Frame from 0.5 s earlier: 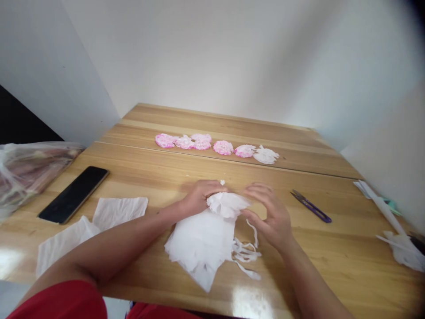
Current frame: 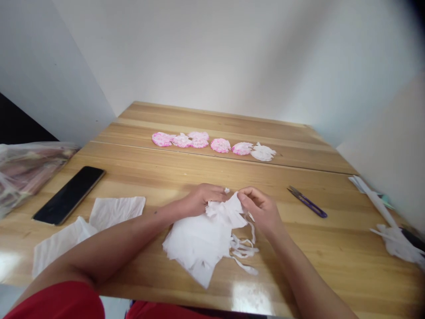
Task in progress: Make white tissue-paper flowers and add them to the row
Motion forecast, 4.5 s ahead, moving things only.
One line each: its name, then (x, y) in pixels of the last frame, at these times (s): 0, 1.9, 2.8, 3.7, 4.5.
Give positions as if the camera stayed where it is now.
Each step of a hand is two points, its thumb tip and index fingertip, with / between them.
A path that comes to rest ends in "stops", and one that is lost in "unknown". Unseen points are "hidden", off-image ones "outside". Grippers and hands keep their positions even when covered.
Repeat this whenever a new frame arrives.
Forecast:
white tissue-paper flower: (226, 211) (215, 179) (224, 188) (223, 186) (220, 185)
left hand: (228, 212)/(226, 213) (216, 179)/(222, 175) (221, 186)/(223, 183) (221, 196)/(221, 192) (220, 195)/(221, 189)
right hand: (239, 194)/(238, 201) (232, 178)/(228, 182) (231, 178)/(230, 185) (246, 178)/(243, 173) (223, 195)/(223, 184)

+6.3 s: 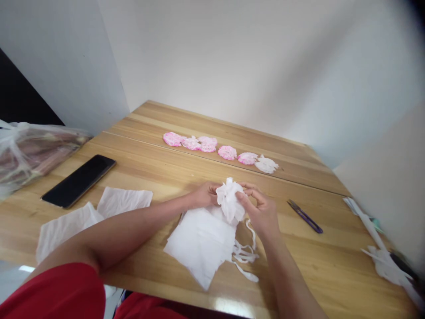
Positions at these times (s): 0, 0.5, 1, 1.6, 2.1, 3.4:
white tissue-paper flower: (230, 199) (235, 197) (236, 199) (233, 193) (232, 189) (236, 184)
right hand: (238, 193)/(239, 199) (241, 192)/(241, 196) (241, 191)/(240, 196) (239, 198)/(236, 198) (238, 199)/(237, 194) (261, 192)/(258, 181)

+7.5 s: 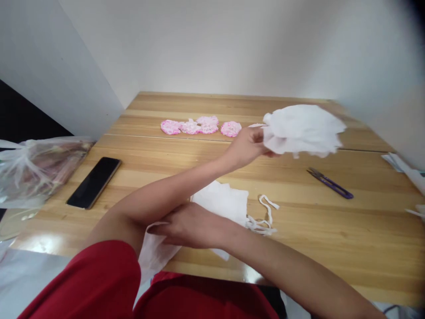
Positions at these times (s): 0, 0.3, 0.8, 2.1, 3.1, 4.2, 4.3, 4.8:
white tissue-paper flower: (303, 130) (241, 132) (243, 146) (256, 105) (249, 115) (254, 122) (256, 119) (252, 133)
single white tissue sheet: (158, 248) (168, 228) stops
single white tissue sheet: (145, 278) (156, 260) stops
left hand: (286, 144)/(278, 150) (242, 144)/(237, 149) (240, 156)/(236, 155) (256, 118)/(258, 105) (246, 128)/(243, 117) (247, 124)/(246, 103) (243, 112)/(242, 102) (252, 118)/(246, 96)
right hand: (163, 231)/(154, 226) (232, 177)/(227, 181) (240, 157)/(237, 156) (254, 122)/(263, 95) (252, 134)/(265, 91) (270, 116)/(264, 120) (272, 113)/(265, 118) (264, 118)/(260, 122)

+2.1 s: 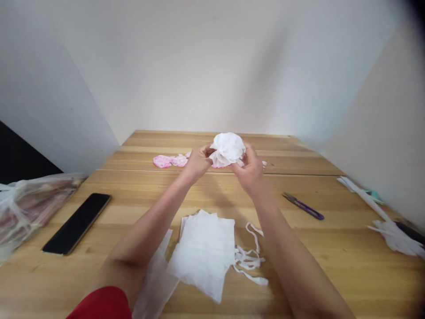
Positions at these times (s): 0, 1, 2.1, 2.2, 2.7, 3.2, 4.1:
white tissue-paper flower: (227, 149) (224, 155) (228, 160) (229, 158) (228, 169) stops
left hand: (228, 159)/(229, 149) (224, 164)/(221, 155) (223, 162)/(222, 146) (219, 153)/(219, 144) (225, 158)/(220, 141) (226, 165)/(219, 140) (224, 164)/(224, 147)
right hand: (228, 160)/(231, 142) (228, 169)/(232, 140) (238, 156)/(235, 159) (239, 154)/(235, 157) (234, 158)/(232, 160) (227, 164)/(225, 158) (232, 160)/(229, 162)

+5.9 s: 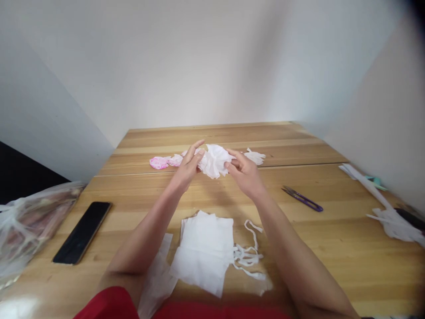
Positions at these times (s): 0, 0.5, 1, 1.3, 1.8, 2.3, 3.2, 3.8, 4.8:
left hand: (203, 149)/(204, 142) (209, 159)/(208, 141) (210, 159)/(205, 140) (213, 158)/(212, 143) (213, 165)/(212, 141) (207, 164)/(208, 142) (210, 166)/(214, 147) (213, 165)/(215, 147) (213, 159)/(209, 141)
right hand: (226, 164)/(222, 151) (231, 158)/(231, 143) (219, 169)/(220, 158) (223, 164)/(225, 169) (229, 159)/(232, 153) (222, 165)/(220, 161) (223, 167)/(216, 166) (220, 167)/(219, 164) (222, 165)/(222, 164)

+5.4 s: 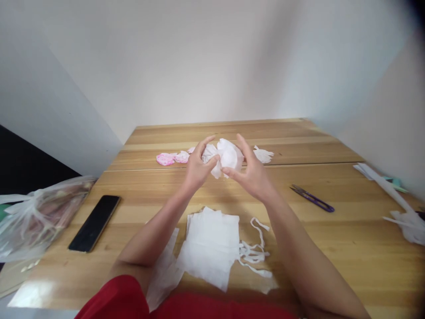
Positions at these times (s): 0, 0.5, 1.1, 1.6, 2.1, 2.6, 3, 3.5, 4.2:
white tissue-paper flower: (222, 158) (228, 163) (229, 163) (230, 165) (230, 164) (229, 164) (228, 168) (228, 169) (230, 166)
left hand: (219, 156)/(215, 137) (211, 143)/(212, 136) (221, 153)/(219, 147) (225, 161)/(224, 147) (230, 166)/(223, 158) (221, 159)/(219, 165) (225, 158)/(220, 171) (223, 153)/(231, 165) (218, 149)/(221, 161)
right hand: (222, 168)/(235, 134) (239, 158)/(240, 140) (242, 157)/(238, 144) (241, 159)/(236, 145) (243, 157)/(238, 144) (242, 158)/(237, 144) (239, 160)/(234, 146) (232, 161)/(232, 147) (240, 160)/(233, 144)

